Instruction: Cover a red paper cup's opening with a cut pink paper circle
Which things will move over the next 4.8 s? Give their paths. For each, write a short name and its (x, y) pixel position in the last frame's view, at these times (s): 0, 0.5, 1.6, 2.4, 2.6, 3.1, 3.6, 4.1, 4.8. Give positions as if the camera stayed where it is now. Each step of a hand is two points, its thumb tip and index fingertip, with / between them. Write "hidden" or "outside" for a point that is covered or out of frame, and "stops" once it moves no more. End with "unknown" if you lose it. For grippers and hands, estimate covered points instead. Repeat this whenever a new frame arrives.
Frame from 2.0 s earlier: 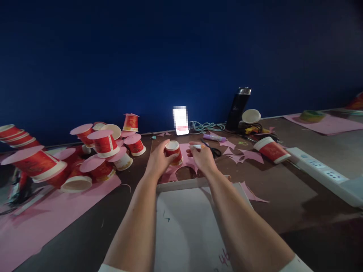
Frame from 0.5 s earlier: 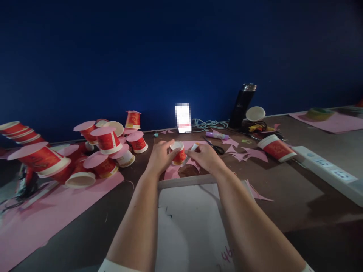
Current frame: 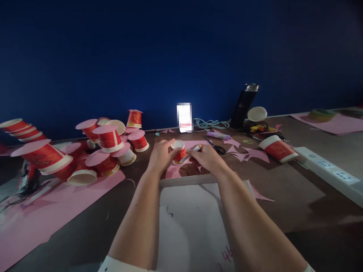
white pen: (191, 154) (188, 155) (187, 156) (197, 151) (199, 148) (201, 146) (202, 144) (201, 141) (200, 141)
right hand: (188, 151)/(189, 156) (187, 153)/(188, 159) (185, 156)/(186, 162) (192, 150)/(194, 156) (194, 148)/(195, 155) (197, 146)/(197, 153) (196, 144)/(195, 149) (193, 141)/(194, 144) (192, 138)/(192, 139)

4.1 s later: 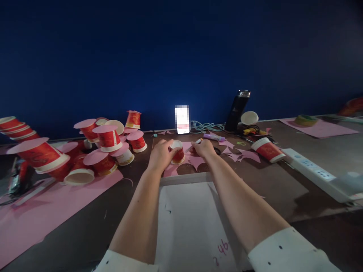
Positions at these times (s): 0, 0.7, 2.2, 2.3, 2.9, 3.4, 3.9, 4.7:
white pen: (198, 142) (196, 142) (174, 136) (173, 137) (166, 140) (179, 117) (185, 149) (178, 162)
right hand: (191, 142)/(192, 145) (189, 139)/(189, 140) (171, 144)/(174, 144) (171, 145)/(173, 145) (166, 146)/(168, 145) (177, 114)/(177, 120) (181, 149)/(183, 155) (176, 165)/(173, 163)

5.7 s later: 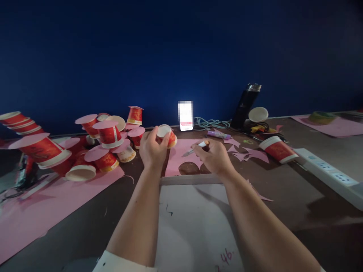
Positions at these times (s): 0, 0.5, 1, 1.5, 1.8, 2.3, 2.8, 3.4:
red paper cup: (167, 137) (160, 140) (164, 136) stops
white pen: (195, 149) (197, 145) (196, 146) (193, 145) (194, 145) (191, 146) (194, 146) (163, 150)
orange pen cap: hidden hidden hidden (167, 156) (174, 152) (178, 150) (180, 152) hidden
left hand: (169, 134)/(160, 127) (160, 137)/(149, 132) (161, 148)/(158, 149) (166, 156)/(166, 157) (176, 152)/(177, 151) (180, 151)/(181, 148) (185, 152)/(185, 150) (154, 156)/(153, 155)
right hand: (195, 146)/(195, 152) (193, 143)/(190, 141) (193, 145)/(189, 144) (193, 143)/(193, 150) (196, 139)/(197, 149) (198, 139)/(199, 145) (196, 139)/(198, 147) (216, 145)/(216, 141)

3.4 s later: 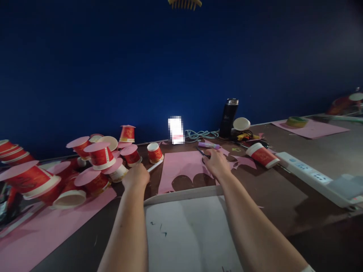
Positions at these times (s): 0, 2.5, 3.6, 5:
pink paper sheet with scalloped edge: (183, 166) (161, 126) (159, 152) hidden
black scissors: (205, 155) (187, 152) (183, 158) (177, 159)
left hand: (146, 173)/(146, 172) (166, 152)/(162, 150) (162, 152)/(165, 150) unknown
right hand: (205, 156)/(205, 152) (180, 159)/(181, 142) (176, 163)/(177, 149) (173, 165)/(170, 158)

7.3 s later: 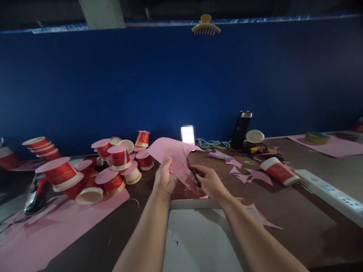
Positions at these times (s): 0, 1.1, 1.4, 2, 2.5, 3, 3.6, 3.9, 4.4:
right hand: (188, 173)/(184, 169) (187, 174)/(184, 170) (186, 174)/(184, 170) (186, 174)/(184, 171) (186, 176)/(183, 173) (188, 174)/(184, 172) (188, 173)/(184, 174) (189, 174)/(186, 175) (191, 176)/(190, 179)

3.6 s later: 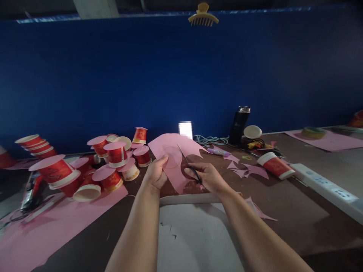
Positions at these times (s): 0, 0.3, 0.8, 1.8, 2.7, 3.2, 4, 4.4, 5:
pink paper sheet with scalloped edge: (176, 155) (175, 155) (175, 155) (179, 155) (180, 156) (180, 156) (183, 158) stops
black scissors: (190, 165) (190, 166) (192, 166) (193, 166) (194, 167) (194, 168) stops
right hand: (185, 169)/(182, 170) (186, 170)/(184, 171) (188, 171)/(187, 175) (188, 170)/(195, 169) (190, 174)/(197, 175) (189, 177)/(198, 181) (193, 176)/(198, 180) (194, 177)/(192, 175) (191, 177)/(202, 185)

